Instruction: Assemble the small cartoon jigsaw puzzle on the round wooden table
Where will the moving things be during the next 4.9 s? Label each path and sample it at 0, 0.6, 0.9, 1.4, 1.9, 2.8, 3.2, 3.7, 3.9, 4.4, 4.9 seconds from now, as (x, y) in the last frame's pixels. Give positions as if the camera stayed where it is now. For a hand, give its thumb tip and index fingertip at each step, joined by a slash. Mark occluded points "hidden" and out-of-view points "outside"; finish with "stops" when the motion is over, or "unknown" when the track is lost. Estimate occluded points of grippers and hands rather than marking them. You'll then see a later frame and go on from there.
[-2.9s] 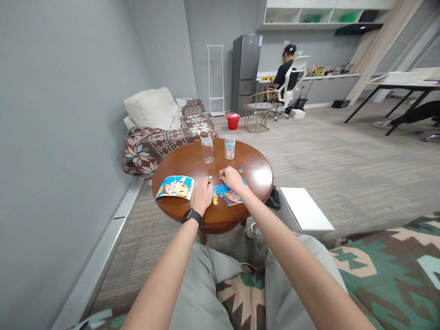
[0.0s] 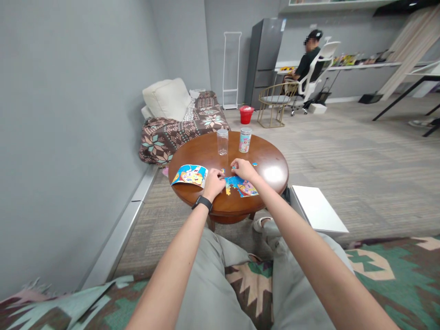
blue and yellow puzzle piece: (232, 171) (230, 182) stops
left hand: (221, 179)/(225, 178) (227, 183)/(229, 179) (228, 183)/(228, 179) (227, 184)/(229, 179) (226, 184)/(229, 180) (226, 184)/(229, 180) (226, 184)/(229, 180) (226, 184)/(229, 180) (226, 184)/(229, 180) (228, 186)/(229, 181) (229, 188)/(232, 180)
right hand: (233, 171)/(230, 168) (233, 183)/(230, 184) (232, 183)/(229, 185) (235, 185)/(229, 185) (242, 190)/(232, 188) (240, 197)/(229, 191) (240, 196)/(229, 191) (240, 196)/(229, 191) (241, 196)/(229, 191) (241, 197)/(231, 189) (254, 185)/(250, 177)

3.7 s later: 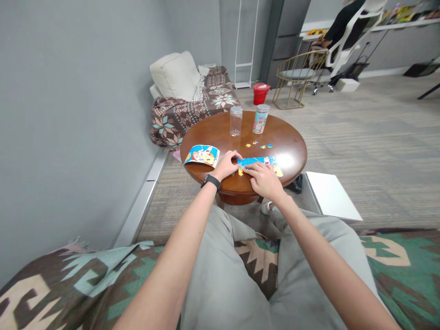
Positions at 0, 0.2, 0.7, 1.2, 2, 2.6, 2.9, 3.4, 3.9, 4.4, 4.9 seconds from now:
left hand: (238, 165)/(241, 161) (238, 165)/(241, 161) (239, 167)/(242, 161) (240, 169)/(244, 161) (237, 161)/(239, 153) (235, 159)/(238, 157) (229, 157)/(235, 156) (232, 160)/(233, 157) (240, 158)/(233, 159) stops
right hand: (252, 177)/(241, 172) (253, 177)/(241, 172) (254, 178)/(243, 170) (268, 166)/(264, 158) (271, 163)/(268, 158) (269, 157)/(267, 157) stops

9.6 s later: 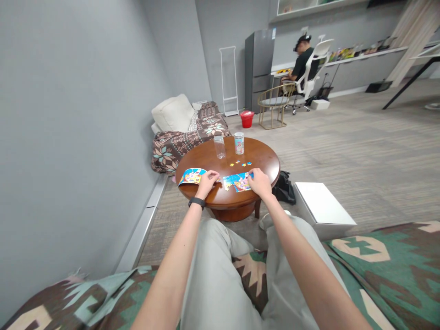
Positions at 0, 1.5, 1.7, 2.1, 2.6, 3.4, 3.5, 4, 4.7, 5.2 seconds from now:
left hand: (220, 175)/(218, 176) (218, 176)/(216, 174) (220, 176)/(216, 175) (217, 183)/(217, 180) (221, 186)/(222, 179) (222, 183)/(219, 178) (222, 181)/(218, 177) (222, 183)/(218, 177) (223, 180)/(219, 180) (221, 179)/(220, 181)

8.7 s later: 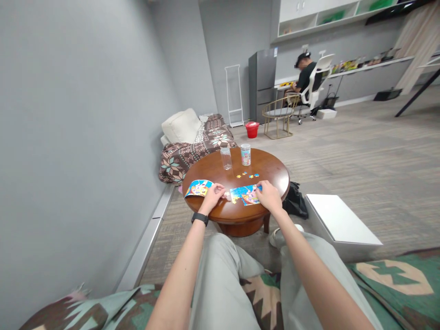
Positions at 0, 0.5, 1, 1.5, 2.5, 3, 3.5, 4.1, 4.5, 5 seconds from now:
left hand: (227, 189)/(223, 189) (227, 192)/(223, 188) (227, 190)/(222, 191) (226, 191)/(223, 190) (228, 193)/(227, 192) (233, 192)/(232, 192) (228, 191)/(228, 192) stops

